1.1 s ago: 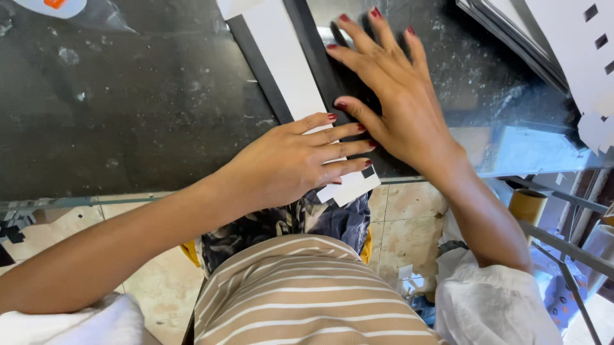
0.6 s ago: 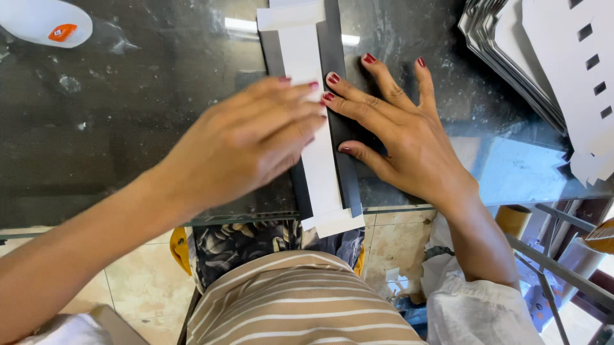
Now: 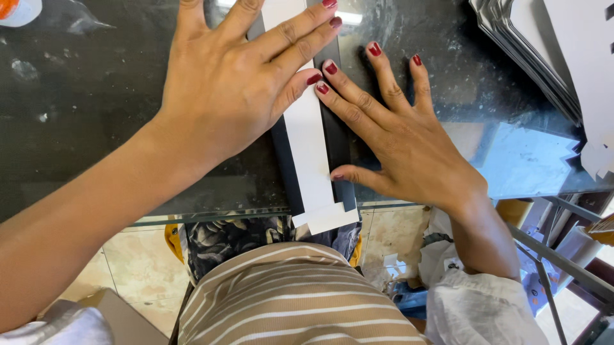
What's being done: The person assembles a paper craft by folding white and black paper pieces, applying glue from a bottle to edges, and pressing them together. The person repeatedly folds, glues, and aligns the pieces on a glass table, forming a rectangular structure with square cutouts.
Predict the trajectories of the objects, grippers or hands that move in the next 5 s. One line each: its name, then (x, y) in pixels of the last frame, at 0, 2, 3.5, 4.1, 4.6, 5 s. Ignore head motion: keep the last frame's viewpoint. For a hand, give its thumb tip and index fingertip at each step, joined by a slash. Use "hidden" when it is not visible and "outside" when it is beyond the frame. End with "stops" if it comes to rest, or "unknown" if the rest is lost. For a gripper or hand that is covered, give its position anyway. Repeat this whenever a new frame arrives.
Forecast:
black and white folded paper box: (302, 101) (298, 79) (304, 91) (303, 95) (309, 96) (311, 95)
translucent glue bottle with orange label: (11, 8) (44, 27) (168, 36) (174, 23) (192, 19) (204, 22)
left hand: (314, 58)/(338, 16) (19, 41)/outside (171, 48)/(156, 45) (175, 13)/(158, 25) (202, 13)/(151, 54) (210, 21)/(157, 58)
right hand: (328, 173)/(319, 87) (334, 182)/(301, 108) (322, 176)/(303, 102) (291, 174)/(295, 102) (272, 190)/(300, 104) (274, 184)/(301, 102)

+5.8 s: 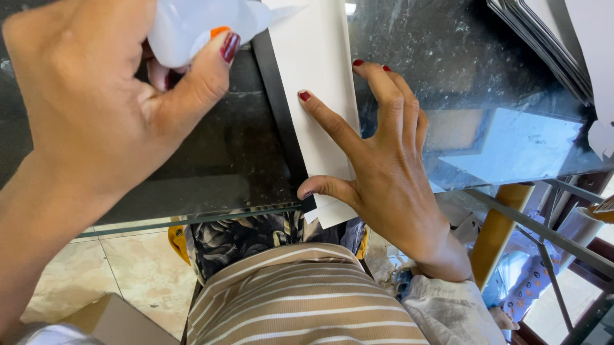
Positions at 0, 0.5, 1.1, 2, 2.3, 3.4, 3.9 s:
translucent glue bottle with orange label: (206, 27) (206, 24) (231, 80) (248, 77) (242, 44) (277, 77) (315, 176)
left hand: (217, 24)/(151, 65) (219, 24)/(152, 61) (255, 88)/(241, 51) (264, 89)/(244, 46) (259, 51)/(232, 17) (292, 103)/(265, 55) (315, 173)/(304, 156)
right hand: (295, 187)/(306, 98) (295, 186)/(304, 97) (293, 182)/(306, 94) (308, 161)/(299, 123) (286, 180)/(290, 141) (243, 207)/(287, 155) (271, 209)/(281, 172)

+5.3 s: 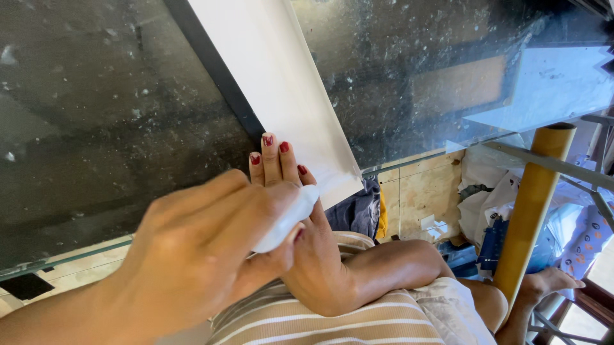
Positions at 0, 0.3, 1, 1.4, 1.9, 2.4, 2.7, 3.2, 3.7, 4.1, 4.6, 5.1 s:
black and white folded paper box: (272, 72) (264, 73) (257, 70) (275, 88) (258, 76) (251, 70) (251, 69) (252, 73) (266, 82) (250, 77) (233, 82) (236, 84)
translucent glue bottle with orange label: (286, 218) (33, 82) outside stops
left hand: (290, 217)/(301, 195) (101, 126)/(62, 76) (43, 123)/(19, 140) (244, 77)/(277, 20) (242, 73)/(260, 38) (254, 71)/(260, 39) (258, 74)/(259, 43) (261, 84)/(261, 38) (268, 90)/(264, 39) (342, 176)/(334, 127) (318, 151)/(336, 114) (199, 55)/(213, 24)
right hand: (276, 216)/(253, 163) (241, 214)/(253, 155) (253, 197)/(267, 137) (295, 156)/(263, 135) (278, 156)/(263, 119) (270, 152)/(265, 117) (275, 150)/(265, 118) (317, 152)/(330, 93) (325, 159)/(338, 117) (332, 151)/(352, 118) (327, 160)/(358, 107) (325, 162)/(338, 119)

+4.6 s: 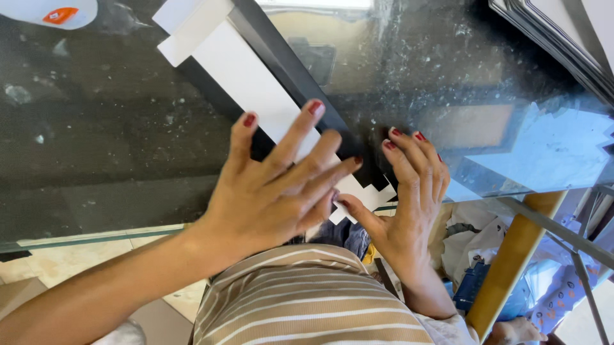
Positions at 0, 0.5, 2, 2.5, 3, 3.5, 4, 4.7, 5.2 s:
black and white folded paper box: (269, 103) (273, 108) (272, 107) (283, 120) (302, 134) (307, 132) (309, 132) (314, 130) (344, 139)
left hand: (337, 183)/(362, 153) (249, 81)/(265, 54) (364, 207)/(367, 173) (268, 144)/(211, 69) (280, 140)/(252, 78) (352, 176)/(337, 108) (344, 175)/(336, 121) (291, 209)/(232, 131) (331, 217)/(314, 147)
right hand: (343, 193)/(382, 149) (341, 193)/(359, 155) (359, 199)/(397, 137) (334, 239)/(379, 161) (328, 250)/(369, 168) (362, 219)/(374, 173) (362, 219)/(373, 174) (348, 256)/(361, 191) (386, 228)/(378, 213)

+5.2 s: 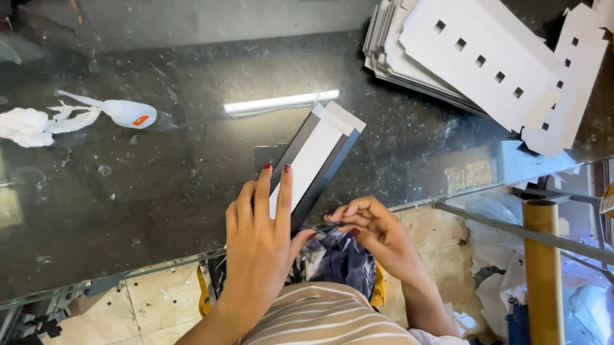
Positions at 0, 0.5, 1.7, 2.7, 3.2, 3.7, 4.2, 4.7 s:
black and white folded paper box: (309, 168) (351, 193) (374, 194) (310, 180) (307, 170) (307, 175) (307, 181) (315, 169)
left hand: (315, 230)/(286, 170) (330, 251)/(306, 193) (320, 240)/(282, 190) (278, 218)/(257, 159) (293, 177)/(285, 140) (301, 165)/(294, 141) (295, 156)/(295, 145) (333, 202)/(291, 129)
right hand: (358, 231)/(345, 216) (387, 248)/(340, 153) (424, 241)/(399, 146) (332, 169)/(300, 142) (322, 174)/(344, 120) (329, 158)/(330, 141) (330, 155)/(325, 160) (349, 136)/(345, 140)

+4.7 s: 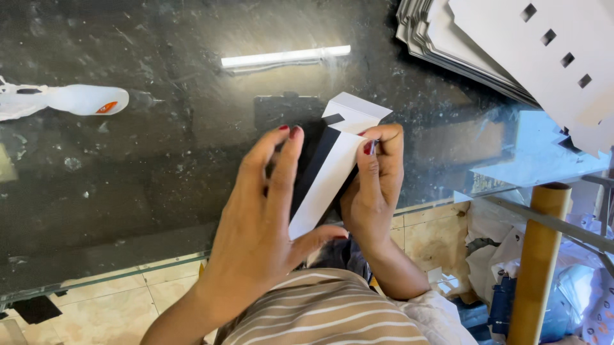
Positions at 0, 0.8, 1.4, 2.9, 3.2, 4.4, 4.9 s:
black and white folded paper box: (324, 182) (265, 176) (241, 180) (225, 191) (216, 189) stops
left hand: (344, 223)/(298, 138) (285, 198)/(286, 124) (309, 185)/(306, 119) (316, 194)/(308, 128) (327, 192)/(308, 132) (320, 176)/(312, 137) (321, 178)/(313, 130)
right hand: (369, 146)/(363, 147) (345, 150)/(324, 128) (346, 175)/(329, 135) (328, 170)/(322, 142) (324, 170)/(328, 134) (316, 163)/(327, 138) (322, 169)/(323, 147)

